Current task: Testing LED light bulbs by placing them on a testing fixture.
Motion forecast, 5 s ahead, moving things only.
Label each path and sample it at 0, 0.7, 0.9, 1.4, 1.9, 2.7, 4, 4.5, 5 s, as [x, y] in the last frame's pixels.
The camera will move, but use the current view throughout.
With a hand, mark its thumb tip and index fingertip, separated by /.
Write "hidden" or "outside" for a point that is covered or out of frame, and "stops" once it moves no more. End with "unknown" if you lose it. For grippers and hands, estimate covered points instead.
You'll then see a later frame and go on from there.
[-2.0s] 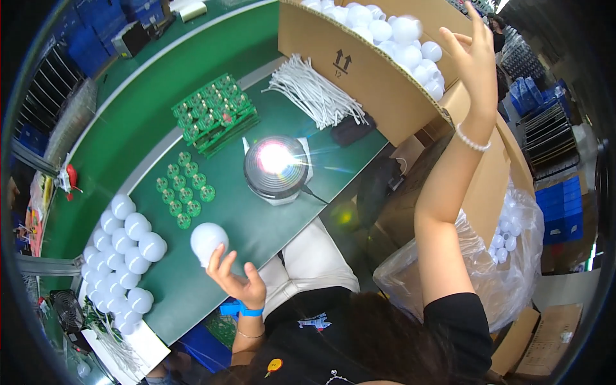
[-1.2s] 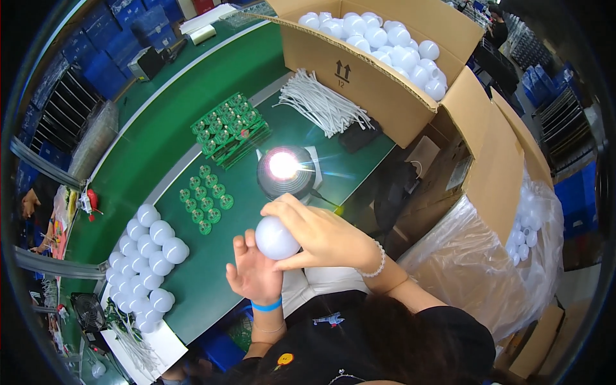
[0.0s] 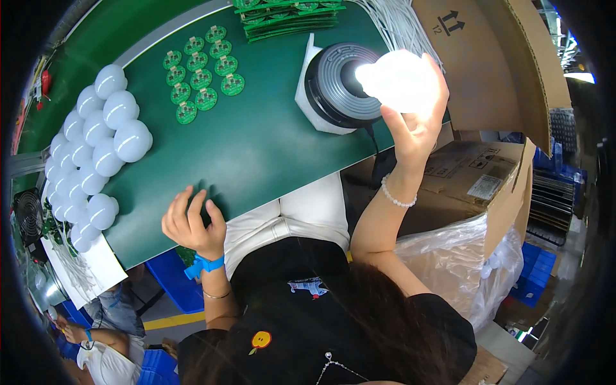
white plastic bulb: [399, 82] [392, 64] [391, 67] [391, 58] [388, 62] [391, 58] hidden hidden hidden
left hand: [205, 199]/[201, 192] [207, 198]/[204, 193] [205, 198]/[205, 193] [205, 198]/[205, 194] [206, 197]/[207, 195] [207, 197]/[207, 195] [292, 176]/[296, 167] [289, 171]/[292, 156] [287, 168]/[290, 158]
right hand: [380, 105]/[424, 60] [373, 94]/[408, 45] [373, 97]/[411, 51] [366, 84]/[411, 40] [350, 81]/[405, 36] [430, 58]/[405, 33] [536, 215]/[540, 212] [458, 258]/[461, 260] [457, 240]/[464, 239]

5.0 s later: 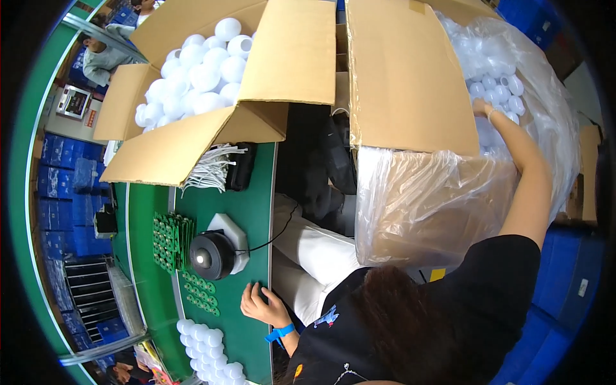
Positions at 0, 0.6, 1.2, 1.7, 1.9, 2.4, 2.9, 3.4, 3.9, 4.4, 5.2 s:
white plastic bulb: hidden hidden hidden hidden [512, 90] [253, 274] [252, 306] [252, 301] [252, 301] [197, 253] [195, 252]
white plastic bulb: hidden hidden hidden hidden hidden [279, 296] [272, 332] [263, 327] [261, 328] [253, 342] [257, 338]
left hand: [262, 290]/[257, 286] [264, 287]/[259, 285] [268, 284]/[264, 283] [273, 283]/[267, 282] [276, 284]/[269, 283] [295, 296]/[253, 281] [261, 339]/[254, 311] [245, 337]/[250, 301] [244, 335]/[254, 301] [258, 338]/[245, 343] [267, 332]/[250, 340]
right hand: [464, 110]/[468, 97] [460, 99]/[457, 89] [474, 106]/[472, 100] [490, 108]/[486, 102] [506, 66]/[501, 56] [269, 287]/[250, 257] [256, 308]/[244, 288] [267, 312]/[241, 288] [268, 311]/[235, 293] [206, 266]/[187, 237] [208, 266]/[183, 243]

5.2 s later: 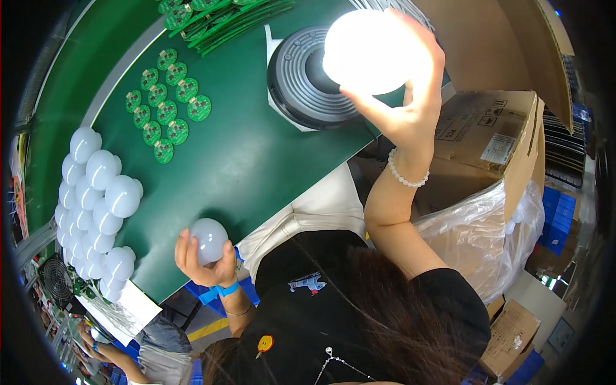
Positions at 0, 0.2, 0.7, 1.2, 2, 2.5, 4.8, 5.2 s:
white plastic bulb: [367, 52] [348, 45] [374, 49] [357, 33] [350, 28] [346, 44] [385, 43] [385, 44]
white plastic bulb: [207, 241] [207, 241] [206, 240] [206, 240] [206, 239] [207, 240] [216, 230] [217, 222]
right hand: [339, 91]/[374, 19] [325, 84]/[367, 13] [349, 82]/[397, 14] [327, 48]/outside [322, 31]/outside [328, 83]/[374, 26] [359, 55]/[404, 23] [348, 40]/[400, 6]

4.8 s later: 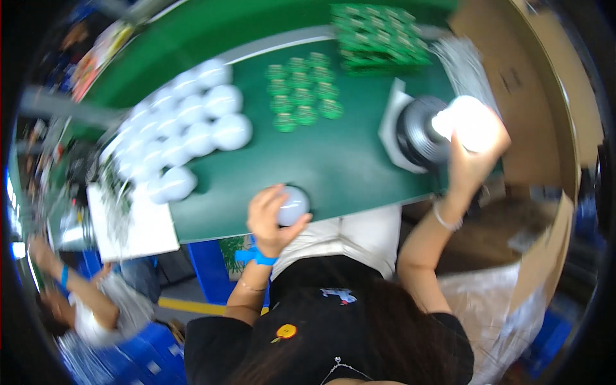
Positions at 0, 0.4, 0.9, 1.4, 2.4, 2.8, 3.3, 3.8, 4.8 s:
white plastic bulb: [470, 122] [470, 123] [481, 112] [213, 177] [202, 173] stops
white plastic bulb: [290, 205] [298, 198] [303, 195] [317, 223] [343, 203] [478, 182] [451, 112] [464, 117] [460, 110]
left hand: [307, 213]/[284, 195] [320, 211]/[295, 185] [321, 211]/[304, 180] [325, 241]/[316, 211] [356, 220]/[334, 204] [320, 209]/[315, 188] [321, 201]/[317, 186] stops
right hand: [452, 125]/[484, 114] [450, 112]/[485, 101] [466, 97]/[494, 88] [240, 189]/[200, 165] [358, 215]/[345, 173] [460, 193]/[502, 175] [431, 136]/[465, 103] [444, 120]/[483, 96] [464, 115]/[467, 97]

